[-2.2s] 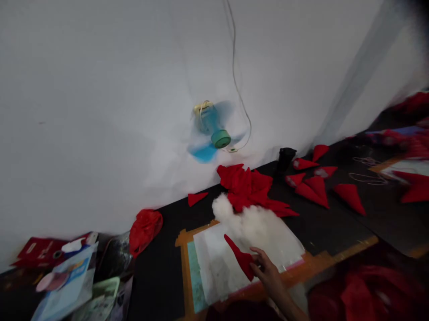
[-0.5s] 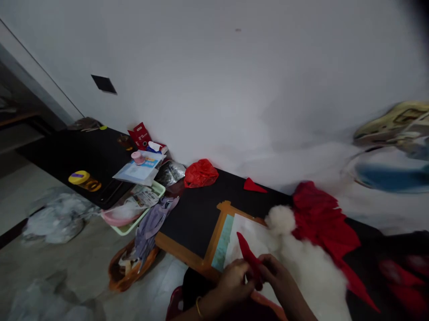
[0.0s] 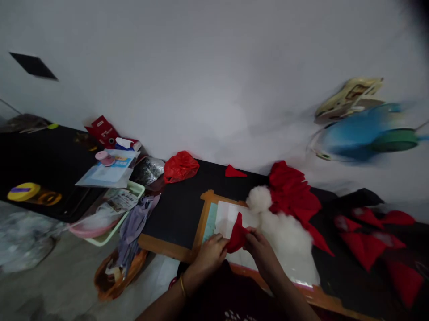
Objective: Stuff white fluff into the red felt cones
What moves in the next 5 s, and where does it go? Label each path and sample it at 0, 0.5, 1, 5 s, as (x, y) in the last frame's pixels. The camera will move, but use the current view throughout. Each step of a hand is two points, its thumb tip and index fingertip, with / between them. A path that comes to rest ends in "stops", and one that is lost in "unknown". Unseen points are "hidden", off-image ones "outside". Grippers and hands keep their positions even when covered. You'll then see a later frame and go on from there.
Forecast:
red felt cone: (237, 235) (227, 238) (225, 235) hidden
left hand: (225, 250)/(231, 246) (226, 226)/(223, 231) (223, 226)/(218, 231) unknown
right hand: (243, 233)/(244, 232) (236, 244)/(235, 242) (254, 222)/(252, 223) unknown

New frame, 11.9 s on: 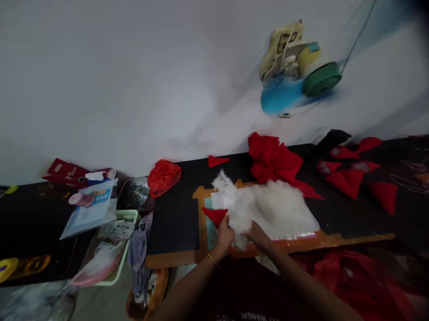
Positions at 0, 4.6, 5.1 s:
left hand: (237, 226)/(237, 218) (241, 215)/(241, 210) (239, 217)/(237, 211)

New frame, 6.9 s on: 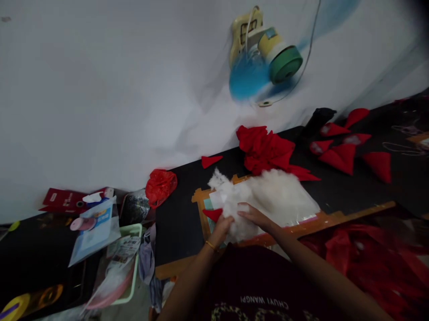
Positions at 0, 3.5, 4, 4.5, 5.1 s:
red felt cone: (214, 215) (214, 215) (214, 215) (214, 215) (226, 212)
small clump of white fluff: (235, 218) (240, 211) (234, 206) (245, 234) (243, 222)
right hand: (240, 212)/(237, 207) (245, 200)/(245, 201) (241, 209)/(236, 185) (250, 236)/(240, 233) (242, 217)/(239, 217)

